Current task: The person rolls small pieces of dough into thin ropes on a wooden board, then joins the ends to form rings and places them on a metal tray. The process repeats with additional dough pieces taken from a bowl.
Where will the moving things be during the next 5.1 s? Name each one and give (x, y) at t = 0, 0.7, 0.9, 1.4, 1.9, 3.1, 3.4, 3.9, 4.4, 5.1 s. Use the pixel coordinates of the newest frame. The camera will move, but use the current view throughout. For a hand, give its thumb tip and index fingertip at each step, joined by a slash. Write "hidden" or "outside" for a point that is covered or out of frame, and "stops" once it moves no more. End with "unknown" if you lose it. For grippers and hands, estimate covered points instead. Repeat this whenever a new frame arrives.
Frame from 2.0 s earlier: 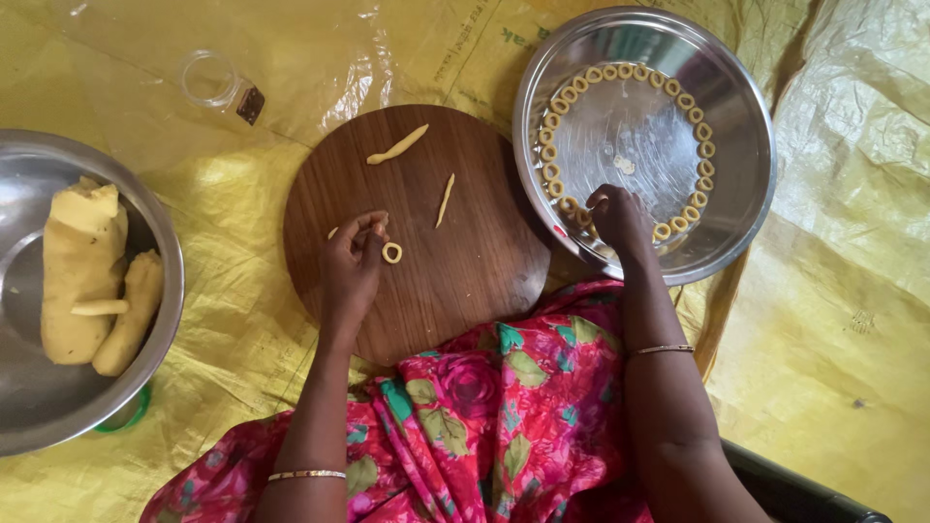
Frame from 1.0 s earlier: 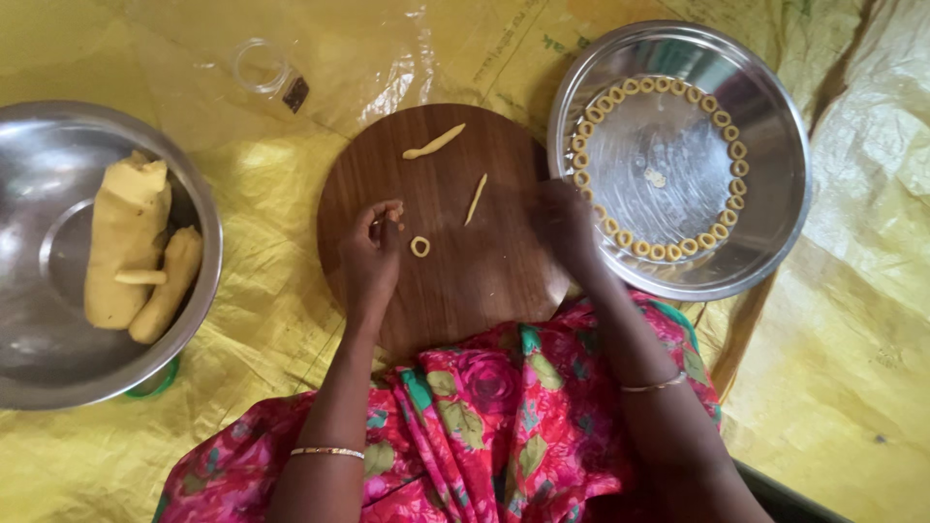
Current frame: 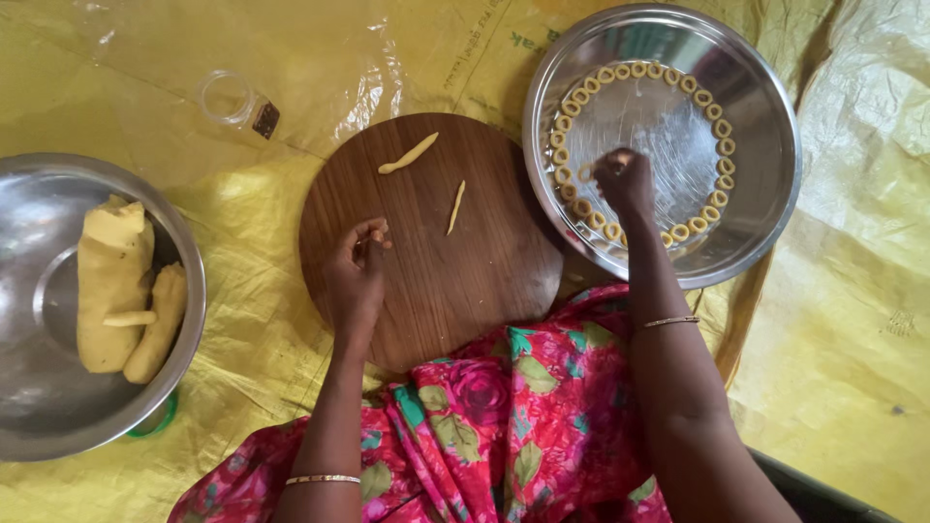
small dough ring: (586, 171) (580, 191) stops
small dough ring: (344, 246) (344, 246) (344, 246) (344, 246) (337, 255) (579, 175) (578, 176) (577, 178) (575, 177) (563, 179)
left hand: (378, 234)/(381, 224) (380, 236)/(383, 224) (379, 235)/(382, 224) (318, 229)/(313, 209) (310, 231)/(304, 209) (335, 231)/(335, 212) (335, 233)/(334, 213) stops
right hand: (594, 164)/(596, 161) (595, 188)/(593, 186) (593, 190)/(591, 186) (471, 210)/(472, 201) (350, 258)/(343, 234) (592, 173)/(587, 168) (593, 176)/(587, 168) (584, 173)/(583, 166) (587, 175)/(584, 169) (528, 178)/(520, 172)

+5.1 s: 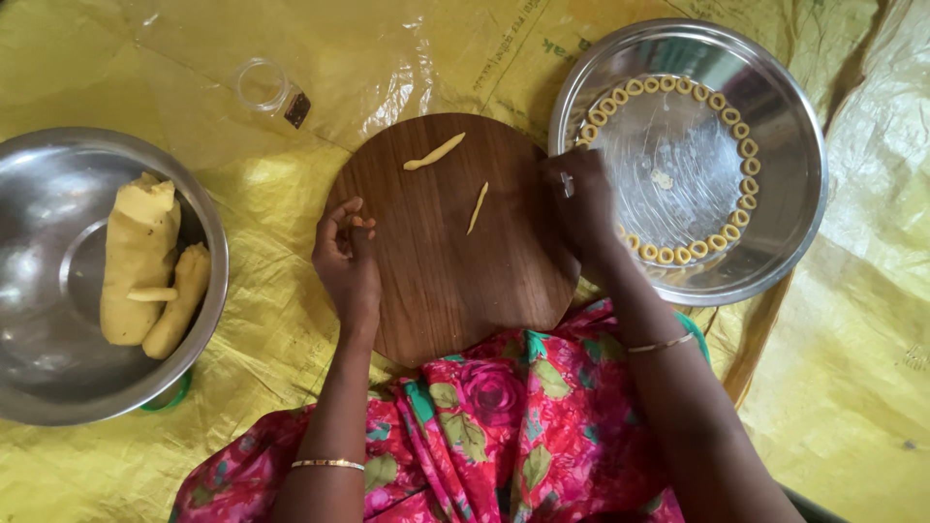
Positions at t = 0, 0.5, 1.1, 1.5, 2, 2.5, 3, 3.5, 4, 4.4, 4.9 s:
thin dough rope shaped into a ring: (478, 208) (463, 203) (418, 233) (402, 244) (431, 244) (411, 225) (414, 230) (409, 230) (416, 230) (420, 236) (394, 227)
left hand: (359, 221)/(359, 201) (369, 217)/(371, 198) (364, 218)/(362, 190) (363, 212)/(361, 193) (382, 216)/(382, 198) (392, 225)/(402, 226) (395, 222)/(406, 210) (400, 221)/(409, 215) (418, 229)/(420, 220) (422, 232)/(419, 216) (389, 219)/(389, 213)
right hand: (557, 179)/(549, 173) (478, 196)/(475, 187) (458, 250)/(435, 221) (406, 257)/(395, 206) (466, 231)/(431, 212) (432, 244)/(430, 232) (439, 225)/(429, 212) (430, 228)/(424, 221) (431, 224)/(424, 214) (432, 231)/(428, 224) (447, 230)/(447, 219)

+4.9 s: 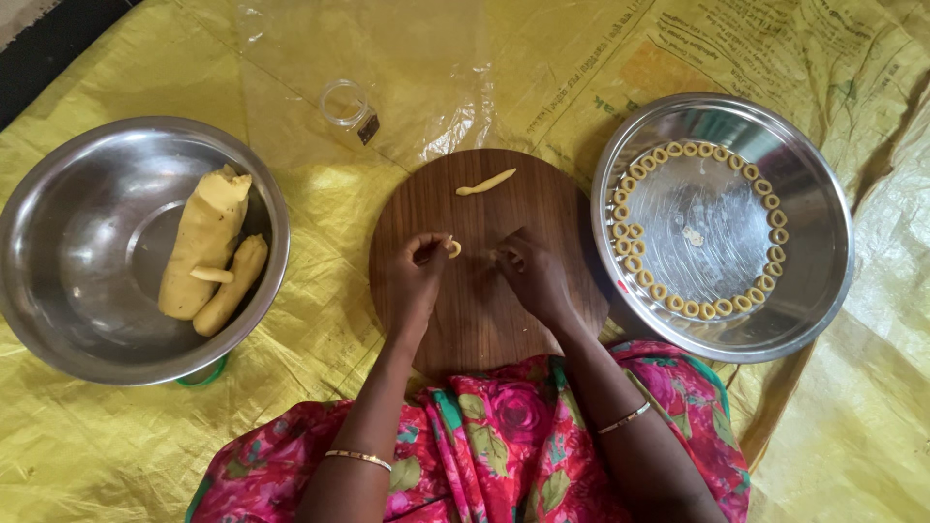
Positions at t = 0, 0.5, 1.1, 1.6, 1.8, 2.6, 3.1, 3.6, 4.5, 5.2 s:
thin dough rope shaped into a ring: (452, 248) (475, 257) (483, 263) (486, 262) (482, 265) (481, 268) (481, 269) (480, 265) (654, 220) (645, 221)
left hand: (448, 241)/(447, 237) (468, 252)/(468, 250) (476, 262)/(478, 258) (467, 255)/(477, 254) (471, 259)/(473, 251) (473, 260)/(471, 242) (471, 260)/(473, 245) (472, 259)/(471, 243) (469, 267)/(470, 250) (469, 266)/(471, 253)
right hand: (498, 258)/(498, 249) (482, 257)/(480, 248) (494, 255)/(483, 250) (499, 252)/(486, 248) (495, 257)/(482, 251) (493, 259)/(483, 255) (495, 258)/(483, 256) (495, 254)/(480, 249) (657, 215)/(659, 208) (655, 220)/(647, 216)

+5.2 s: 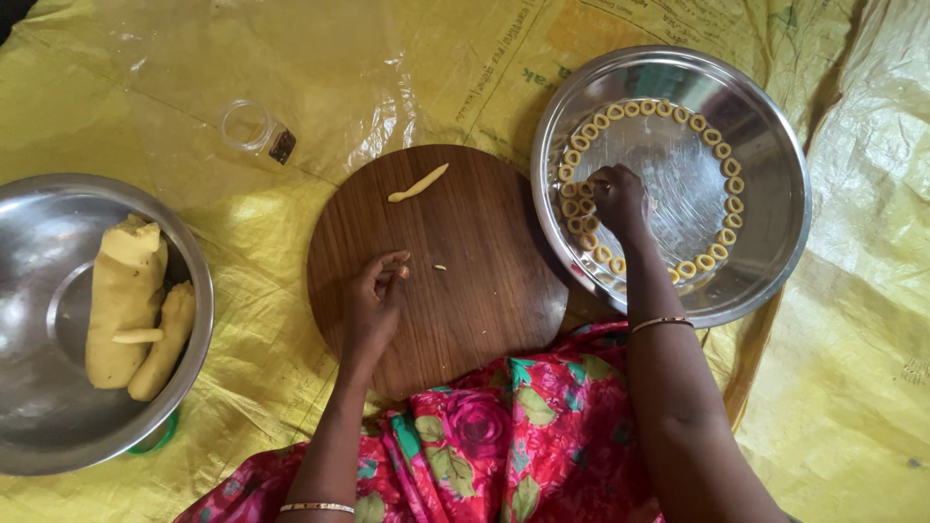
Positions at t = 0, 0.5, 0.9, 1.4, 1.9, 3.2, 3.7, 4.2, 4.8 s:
thin dough rope shaped into a ring: (587, 189) (573, 182) (559, 176) hidden hidden hidden hidden hidden hidden
thicker tapered dough rope: (420, 185) (420, 185) (420, 185) (412, 191) (450, 258) hidden (441, 269) (454, 249) hidden
left hand: (405, 272)/(406, 256) (390, 267)/(392, 252) (378, 252)/(382, 238) (374, 252)/(378, 237) stops
right hand: (601, 184)/(593, 180) (544, 188)/(537, 181) (428, 246)/(431, 236) (415, 196)/(398, 179) (460, 254)/(448, 235) (422, 312)/(414, 260) (407, 328)/(397, 285) (462, 274)/(458, 242) (421, 260)/(437, 203)

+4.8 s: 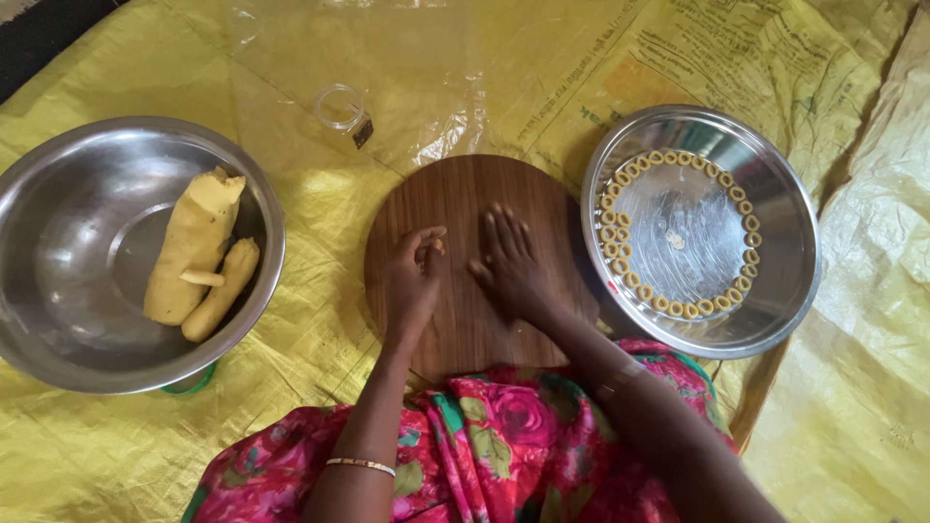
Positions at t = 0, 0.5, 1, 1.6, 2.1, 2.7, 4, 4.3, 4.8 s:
thicker tapered dough rope: hidden hidden (490, 271) (479, 259) (463, 236) (454, 239) (482, 243) (477, 235) (470, 232)
left hand: (438, 245)/(440, 230) (440, 244)/(443, 230) (441, 244)/(444, 231) (441, 243)/(444, 230) (440, 242)/(443, 229) (435, 244)/(438, 230) (430, 235)/(431, 216) stops
right hand: (470, 263)/(492, 214) (455, 228)/(458, 180) (507, 300)/(509, 255) (490, 277)/(485, 244) (452, 256)/(468, 204) (441, 263)/(457, 209) (434, 296)/(436, 247) (422, 286)/(426, 239) (416, 273)/(414, 226)

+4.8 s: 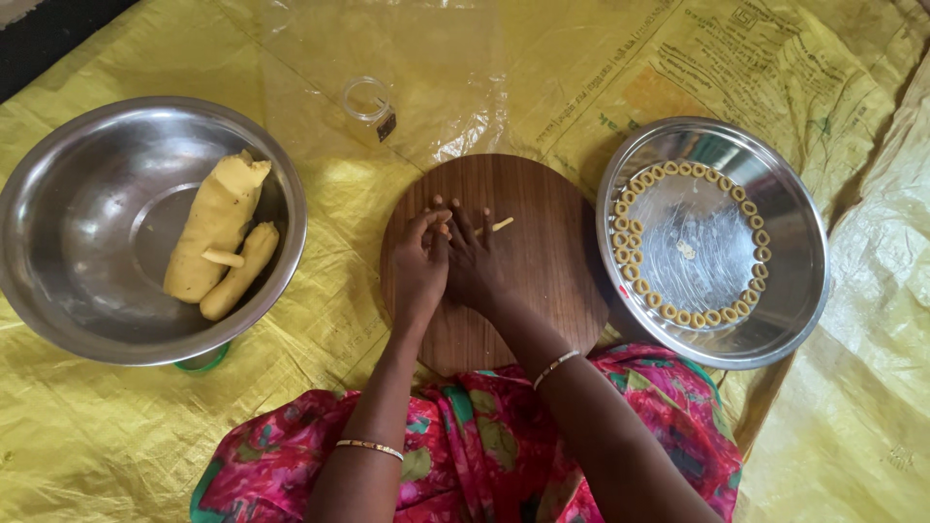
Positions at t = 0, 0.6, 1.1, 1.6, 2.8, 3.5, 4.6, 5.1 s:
thicker tapered dough rope: (485, 230) (494, 229) (490, 241) (492, 257) (507, 257) (513, 249) stops
right hand: (430, 266)/(432, 220) (444, 253)/(450, 208) (460, 273)/(475, 223) (473, 309)/(495, 251) (507, 305)/(531, 245) (513, 283)/(538, 226) (557, 254)/(553, 229) (571, 231)/(563, 215)

